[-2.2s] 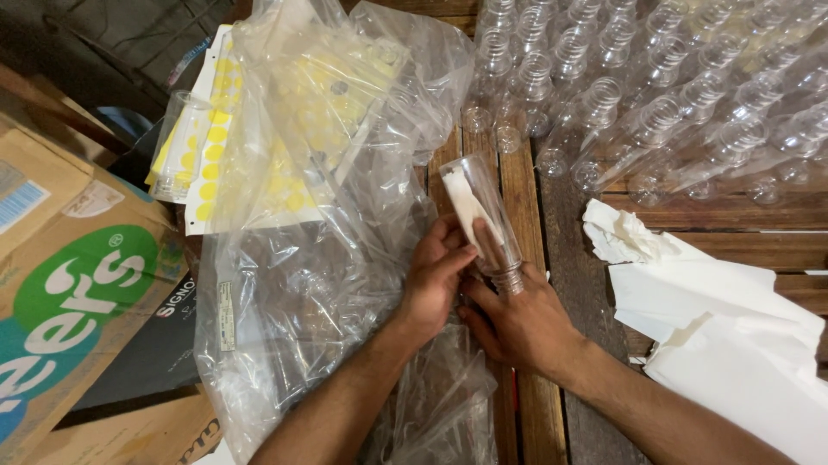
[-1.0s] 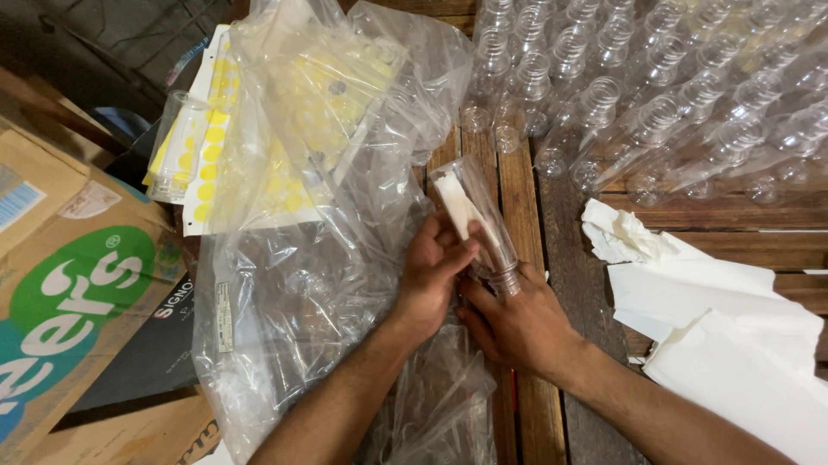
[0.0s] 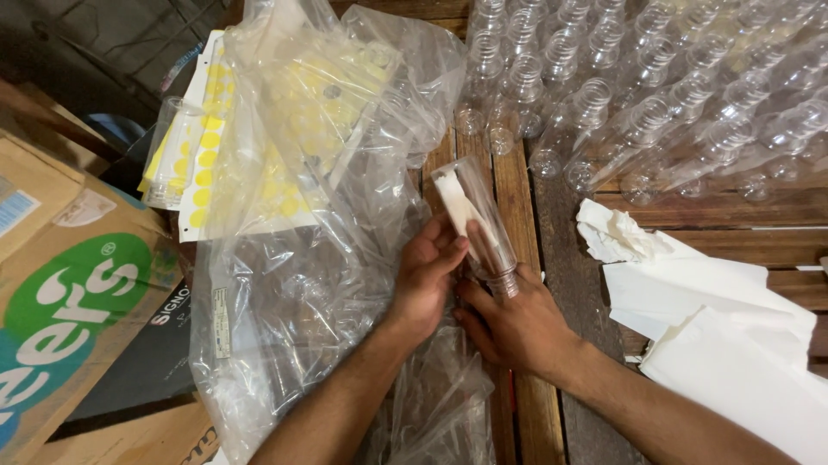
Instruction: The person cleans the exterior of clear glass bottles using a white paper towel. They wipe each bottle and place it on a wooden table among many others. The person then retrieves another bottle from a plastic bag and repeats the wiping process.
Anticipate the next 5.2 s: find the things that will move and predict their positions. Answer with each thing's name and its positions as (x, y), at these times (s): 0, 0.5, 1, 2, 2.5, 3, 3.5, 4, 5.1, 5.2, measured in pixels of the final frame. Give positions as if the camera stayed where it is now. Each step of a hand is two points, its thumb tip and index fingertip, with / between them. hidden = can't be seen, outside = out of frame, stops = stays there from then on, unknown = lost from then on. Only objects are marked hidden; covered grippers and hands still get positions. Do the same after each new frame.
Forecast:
left hand: (468, 237)/(467, 209) (472, 231)/(475, 209) (469, 236)/(473, 215) (483, 237)/(477, 213) (502, 248)/(479, 220) (492, 244)/(483, 215) (492, 244)/(481, 213) (485, 240)/(479, 210) (481, 236)/(474, 212) (492, 242)/(482, 213)

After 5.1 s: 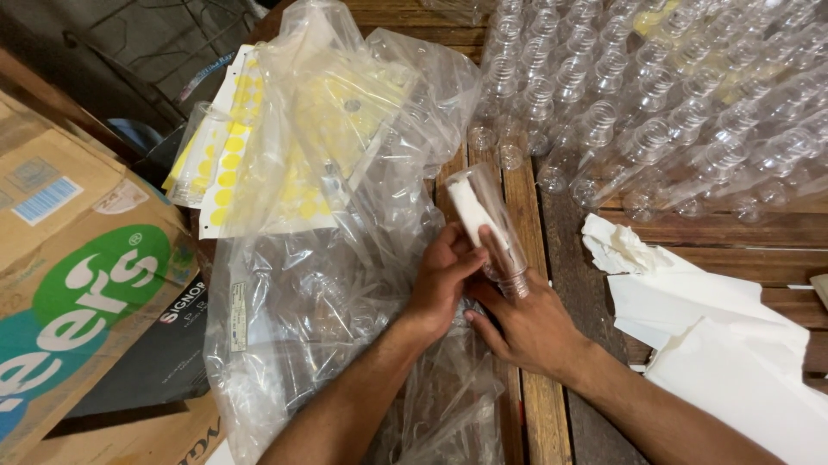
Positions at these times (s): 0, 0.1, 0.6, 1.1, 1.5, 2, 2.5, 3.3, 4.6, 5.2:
clear bottle: (488, 229) (484, 231) (479, 227) (482, 226) (482, 224) (482, 225) (486, 227) (491, 225) (475, 219) (465, 221)
left hand: (491, 249)/(484, 228) (502, 255)/(491, 229) (506, 261)/(490, 230) (499, 255)/(485, 222) (498, 252)/(486, 220) (496, 255)/(483, 223) (485, 251)/(477, 227) (490, 254)/(482, 226) (496, 257)/(473, 223) (495, 255)/(467, 223)
right hand: (461, 315)/(467, 292) (458, 315)/(465, 293) (461, 315)/(469, 290) (461, 316)/(464, 286) (459, 315)/(461, 282) (461, 314)/(464, 285) (461, 308)/(458, 272) (459, 313)/(460, 282) (464, 310)/(464, 278) (459, 310)/(462, 285)

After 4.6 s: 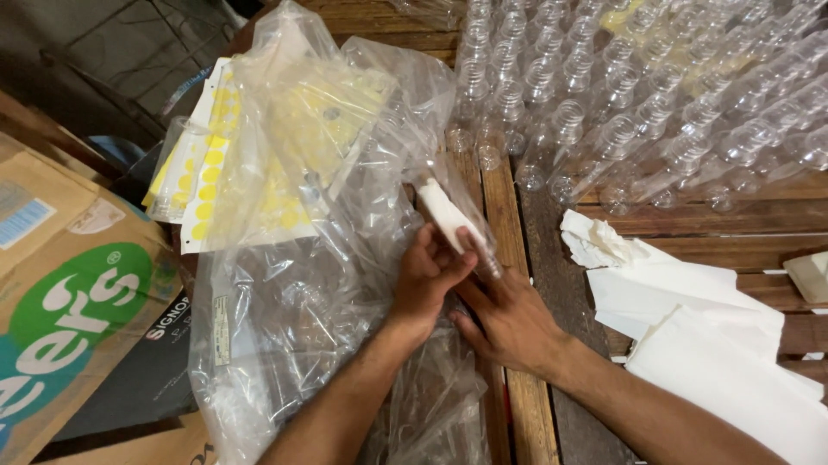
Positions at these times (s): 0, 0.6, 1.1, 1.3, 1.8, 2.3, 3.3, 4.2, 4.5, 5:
clear bottle: (455, 220) (445, 223) (447, 218) (436, 224) (445, 220) (448, 217) (450, 213) (449, 217) stops
folded white paper towel strip: (445, 214) (439, 215) (441, 211) (426, 220) (439, 215) (442, 212) (444, 206) (441, 208) stops
left hand: (477, 257)/(454, 224) (475, 255)/(448, 224) (460, 249)/(439, 218) (463, 245)/(440, 221) (463, 249)/(435, 216) (453, 240)/(439, 216) (466, 251)/(453, 220) (467, 252)/(452, 225) (465, 248)/(452, 222) (460, 253)/(451, 222)

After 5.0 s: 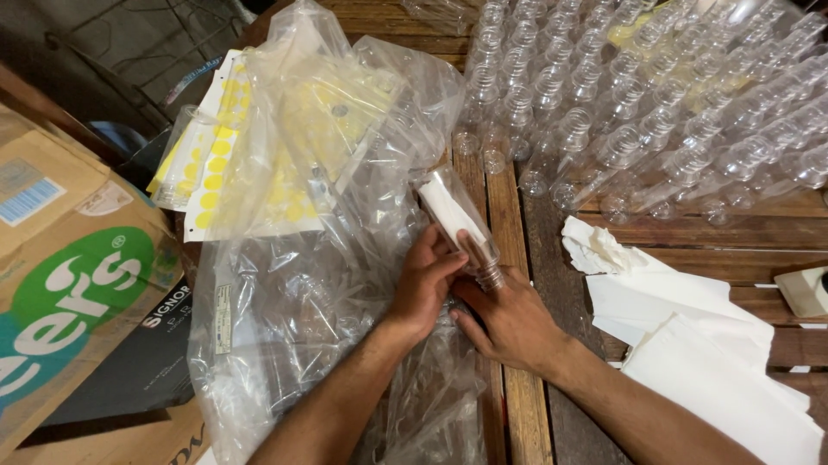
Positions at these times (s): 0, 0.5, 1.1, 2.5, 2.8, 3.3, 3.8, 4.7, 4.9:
left hand: (470, 254)/(461, 224) (471, 253)/(461, 227) (499, 277)/(472, 231) (475, 248)/(451, 223) (487, 260)/(464, 229) (497, 269)/(471, 231) (501, 267)/(477, 236) (492, 270)/(477, 234) (482, 268)/(468, 231)

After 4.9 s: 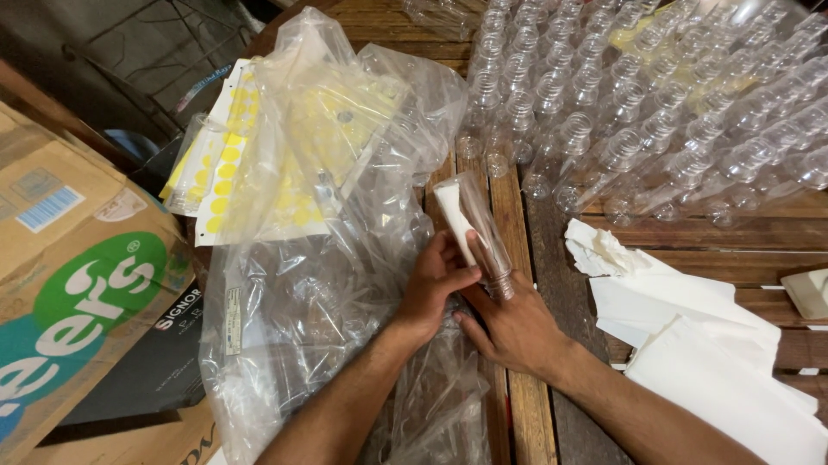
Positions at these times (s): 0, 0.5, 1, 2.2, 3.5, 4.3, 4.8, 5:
clear bottle: (472, 232) (473, 232) (476, 232) (453, 232) (444, 230) (442, 226) (435, 226) (434, 226)
folded white paper towel strip: (457, 220) (459, 218) (462, 218) (439, 230) (430, 229) stops
left hand: (484, 271)/(471, 235) (491, 271)/(482, 237) (497, 273)/(482, 235) (484, 260)/(467, 226) (459, 235)/(448, 216) (455, 233)/(446, 220) (442, 228)/(434, 218) (438, 226)/(432, 221)
right hand: (453, 316)/(457, 285) (446, 317)/(457, 293) (446, 315)/(456, 289) (449, 313)/(451, 297) (457, 319)/(455, 313) (458, 316)/(452, 300) stops

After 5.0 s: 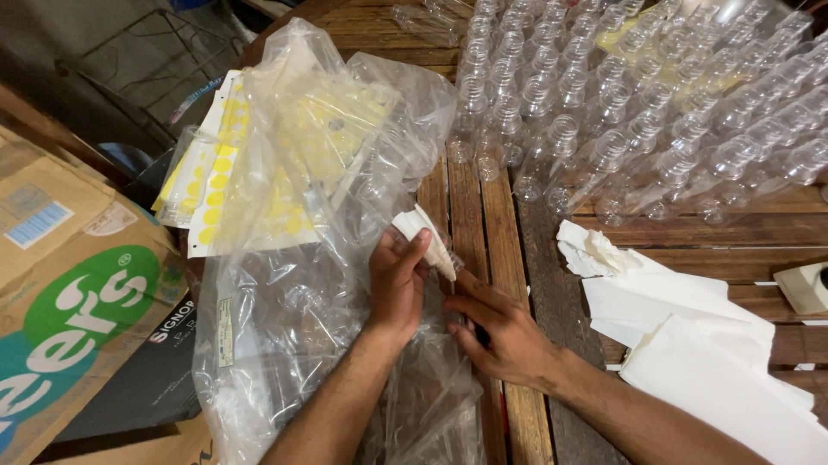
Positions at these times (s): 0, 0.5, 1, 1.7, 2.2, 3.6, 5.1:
clear bottle: (423, 234) (436, 229) (454, 225) (452, 228) (449, 218) (422, 231) (459, 246)
folded white paper towel strip: (422, 236) (427, 230) (444, 219) (441, 231) (438, 224) (413, 236) (477, 215)
left hand: (426, 234)/(421, 228) (442, 245)/(438, 221) (469, 262)/(463, 235) (489, 271)/(464, 222) (466, 254)/(451, 215) (438, 232)/(423, 229) (460, 269)/(469, 237)
right hand: (451, 329)/(445, 312) (449, 333)/(439, 317) (442, 334)/(434, 292) (437, 327)/(436, 281) (442, 324)/(439, 285) (430, 338)/(424, 292) (564, 246)/(556, 230)

